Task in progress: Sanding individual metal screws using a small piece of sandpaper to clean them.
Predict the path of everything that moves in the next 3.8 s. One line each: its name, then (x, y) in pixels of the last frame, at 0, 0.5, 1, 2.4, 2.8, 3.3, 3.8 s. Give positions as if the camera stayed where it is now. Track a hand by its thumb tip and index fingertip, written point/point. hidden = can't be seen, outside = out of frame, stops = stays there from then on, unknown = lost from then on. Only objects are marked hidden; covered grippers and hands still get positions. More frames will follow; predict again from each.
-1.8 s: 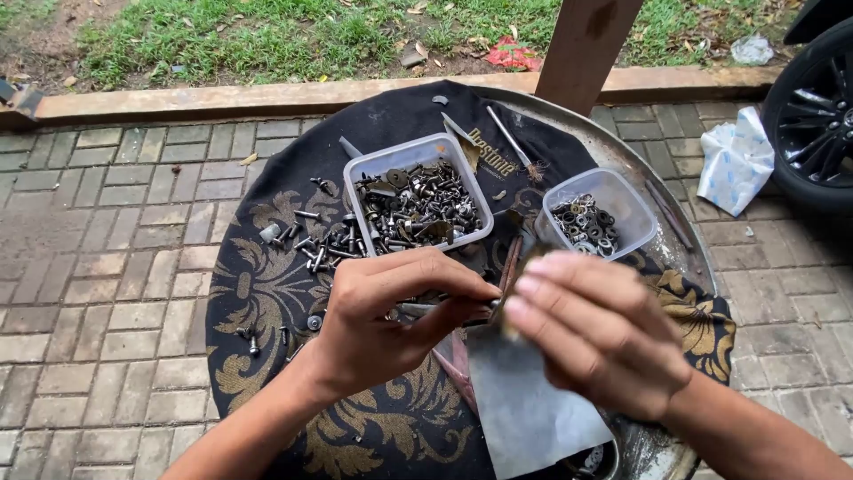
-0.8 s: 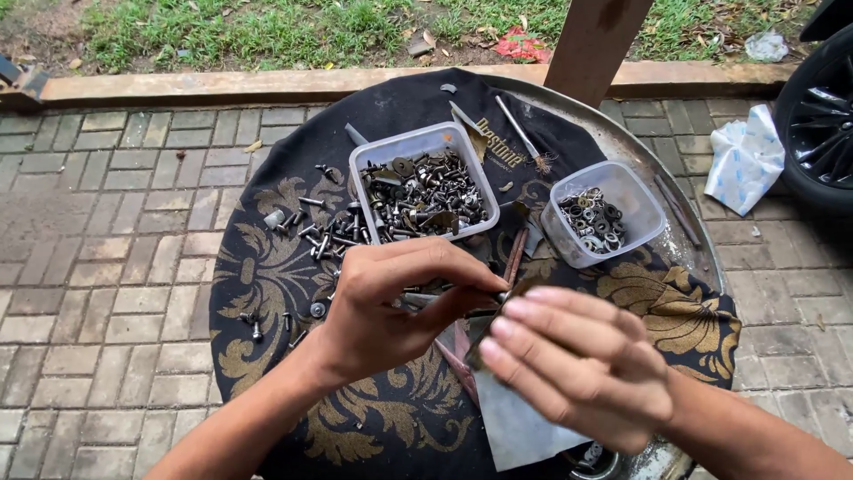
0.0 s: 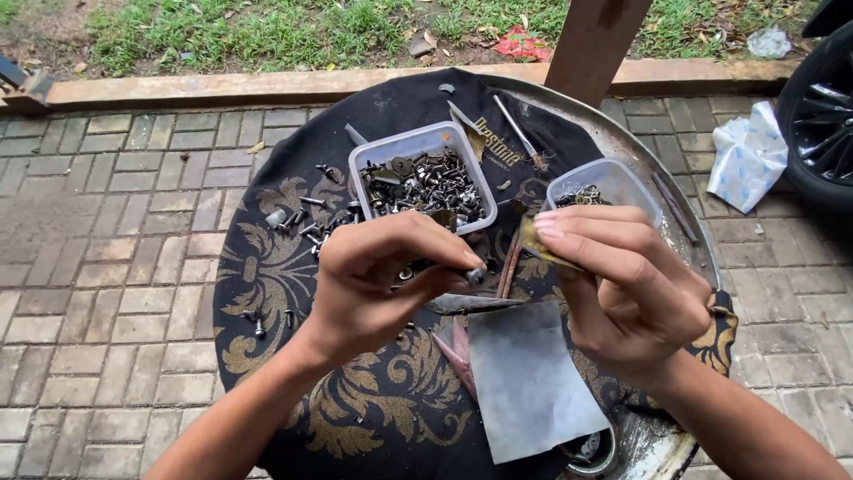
small metal screw: (475, 276) (446, 220) (424, 207) (445, 251) (445, 259) (448, 263) (452, 266)
small worn yellow-backed sandpaper scrap: (536, 240) (499, 179) (490, 189) hidden (453, 247) (458, 236) (464, 224)
left hand: (470, 281)/(469, 267) (440, 252)/(442, 226) (429, 234)/(400, 222) (431, 249)/(437, 244) (421, 250)/(438, 251) (432, 255)/(441, 253) (441, 265)/(440, 257)
right hand: (555, 247)/(551, 241) (532, 183)/(522, 165) (508, 196)/(499, 190) (457, 306)/(442, 278) (450, 301)/(434, 299) (454, 318)/(439, 288) (470, 230)/(471, 215)

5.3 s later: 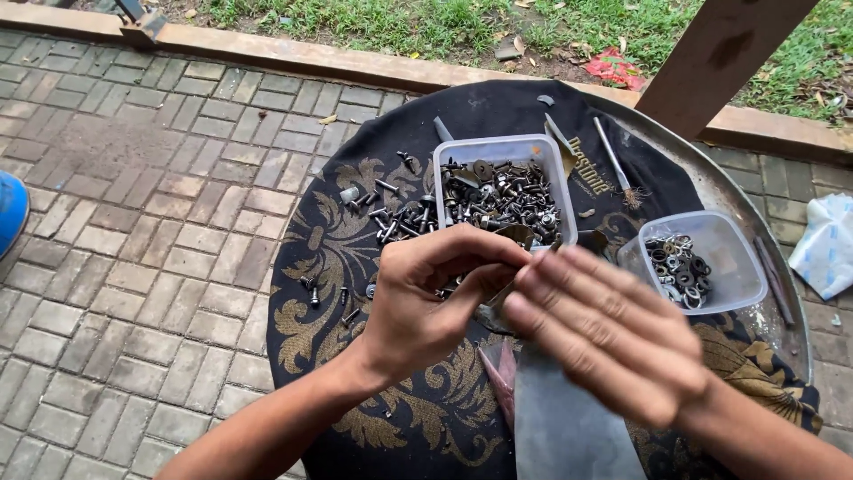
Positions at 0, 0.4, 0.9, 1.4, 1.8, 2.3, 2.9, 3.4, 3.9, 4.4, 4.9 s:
small worn yellow-backed sandpaper scrap: hidden hidden hidden (535, 296) (560, 270) (594, 237) (566, 271) (544, 298) (539, 287) (536, 277) (547, 269)
left hand: (507, 268)/(523, 257) (508, 266)/(526, 267) (504, 273)/(527, 269) (505, 270)/(525, 273) (525, 282)/(533, 275) (524, 283)/(531, 281) (524, 285)/(531, 285) (523, 284)/(528, 284) (520, 281)/(530, 269) (501, 277)/(522, 269) (507, 265)/(521, 268)
right hand: (516, 320)/(509, 308) (528, 346)/(510, 316) (536, 364)/(517, 318) (577, 342)/(536, 297) (529, 351)/(508, 315) (632, 263)/(591, 244) (545, 353)/(507, 320) (566, 332)/(543, 295) (530, 352)/(514, 315) (517, 365)/(489, 333) (558, 336)/(522, 296)

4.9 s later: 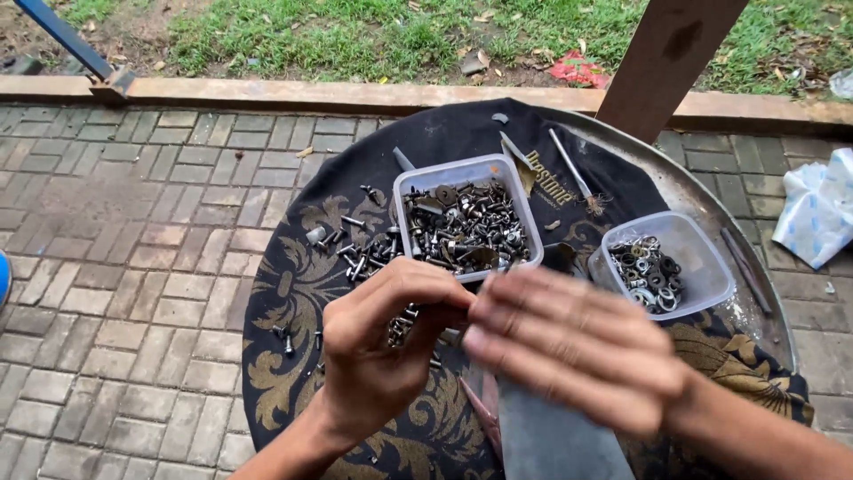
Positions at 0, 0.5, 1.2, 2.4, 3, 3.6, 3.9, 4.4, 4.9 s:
small metal screw: hidden hidden (474, 275) (487, 295) (491, 298) (496, 302) (501, 319) (486, 297) (497, 316)
small worn yellow-backed sandpaper scrap: (489, 302) (499, 294) (575, 247) (539, 348) stops
dark folded sandpaper piece with olive backing: (558, 256) (558, 256) hidden (565, 234) (521, 289) (527, 265) (533, 285) (534, 298) (504, 316)
left hand: (456, 298)/(467, 302) (466, 306)/(474, 312) (466, 283)/(460, 268) (486, 310)/(483, 287) (527, 346)/(536, 335) (484, 308)/(494, 295) (485, 311)/(498, 307) (480, 306)/(474, 291) (489, 329)/(490, 322)
right hand: (509, 370)/(468, 332) (511, 347)/(490, 319) (599, 233)/(575, 226) (547, 245)/(561, 244) (517, 280)/(515, 274) (537, 268)/(556, 227) (510, 298)/(498, 258) (522, 308)/(516, 287) (538, 381)/(519, 348)

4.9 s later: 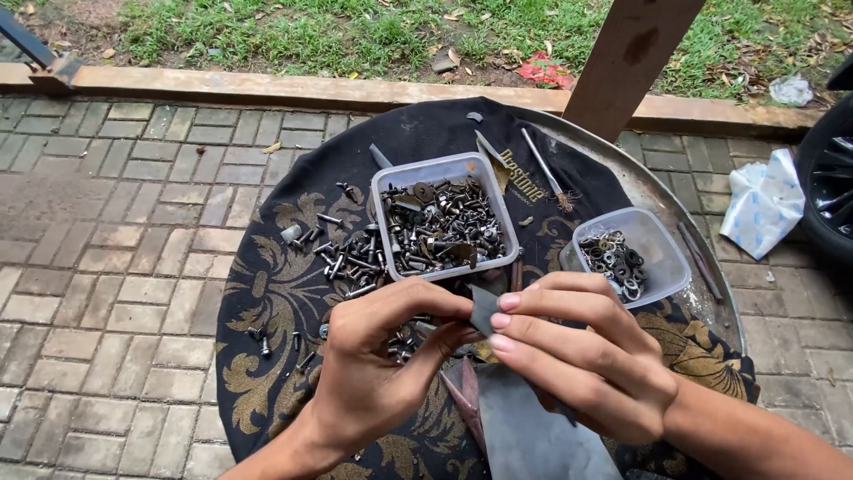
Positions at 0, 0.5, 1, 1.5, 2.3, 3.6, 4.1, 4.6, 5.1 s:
small metal screw: (479, 311) (493, 332) (485, 315) (463, 297) (442, 277) hidden hidden hidden hidden
dark folded sandpaper piece with olive backing: (488, 311) (515, 314) (528, 293) (498, 289) (477, 296) (468, 272) (464, 287) (497, 312) (503, 318)
left hand: (472, 324)/(473, 318) (486, 337)/(485, 326) (478, 321)/(476, 312) (460, 308)/(450, 297) (450, 296)/(431, 287) (457, 290)/(472, 279) (448, 284)/(437, 308) (471, 311)/(473, 304) (462, 303)/(440, 311)
right hand: (521, 371)/(502, 341) (557, 310)/(560, 308) (526, 281)/(508, 276) (514, 281)/(533, 243) (487, 335)/(483, 276) (502, 256)/(503, 245) (490, 309)/(476, 291) (495, 283)/(470, 262) (490, 321)/(462, 278)

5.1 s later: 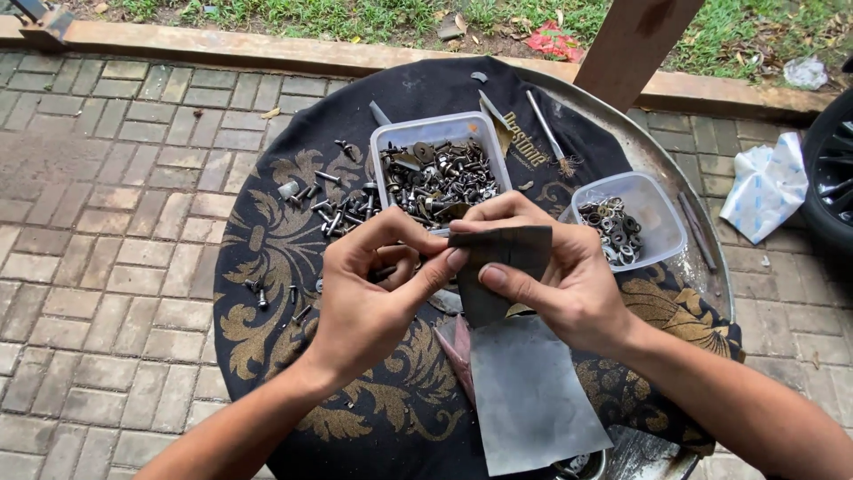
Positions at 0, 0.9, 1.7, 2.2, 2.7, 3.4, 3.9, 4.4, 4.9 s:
small metal screw: hidden hidden (496, 194) (498, 236) (501, 247) (498, 255) stops
dark folded sandpaper piece with olive backing: (500, 271) (506, 230) (568, 194) (545, 274) (529, 241) (560, 220) (553, 241) (556, 230) (570, 213)
left hand: (459, 256)/(437, 263) (464, 320)/(464, 295) (485, 209)/(481, 198) (488, 238)/(490, 225) (497, 252)/(499, 239) (494, 254)/(497, 248) (494, 254)/(498, 251) stops
right hand: (486, 272)/(460, 231) (476, 233)/(460, 215) (536, 190)/(532, 169) (528, 268)/(519, 240) (516, 267)/(517, 243) (518, 274)/(504, 260) (508, 301)/(488, 294) (506, 301)/(493, 287) (534, 274)/(517, 261)

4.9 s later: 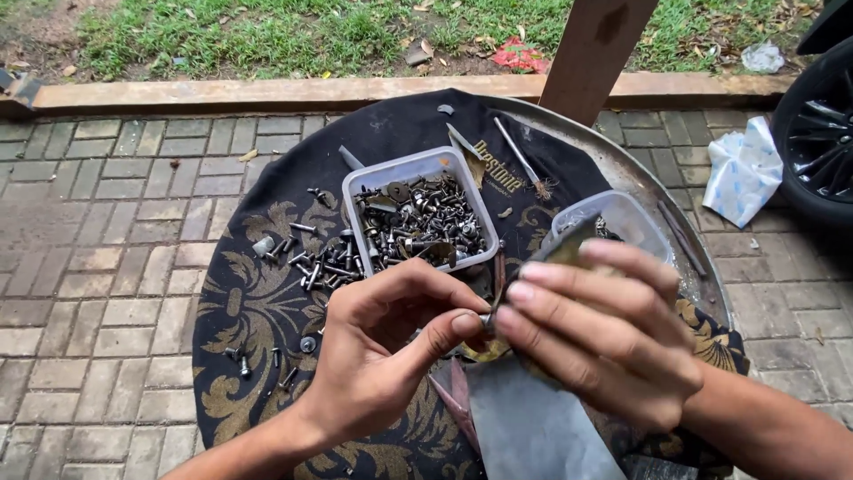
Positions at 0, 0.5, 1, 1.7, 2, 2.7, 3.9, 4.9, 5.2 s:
small metal screw: (485, 319) (484, 320) (489, 315) (487, 317) (487, 317) (485, 321) (491, 327) (480, 291) (470, 288)
dark folded sandpaper piece with olive backing: (549, 263) (547, 276) (536, 296) (526, 296) (553, 265) (551, 272) (543, 303) (529, 301) (537, 260)
left hand: (478, 318)/(478, 313) (477, 320)/(481, 312) (477, 317)/(478, 310) (479, 320)/(481, 317) (479, 320)/(481, 320) (473, 318)/(473, 326) (477, 322)/(474, 330) (489, 316)/(489, 300) (477, 313)/(470, 300)
right hand: (521, 330)/(501, 318) (503, 344)/(491, 330) (484, 382)/(468, 373) (487, 369)/(464, 374) (522, 335)/(498, 324) (517, 348)/(496, 336) (503, 390)/(477, 383) (509, 321)/(491, 293) (498, 305)/(483, 296)

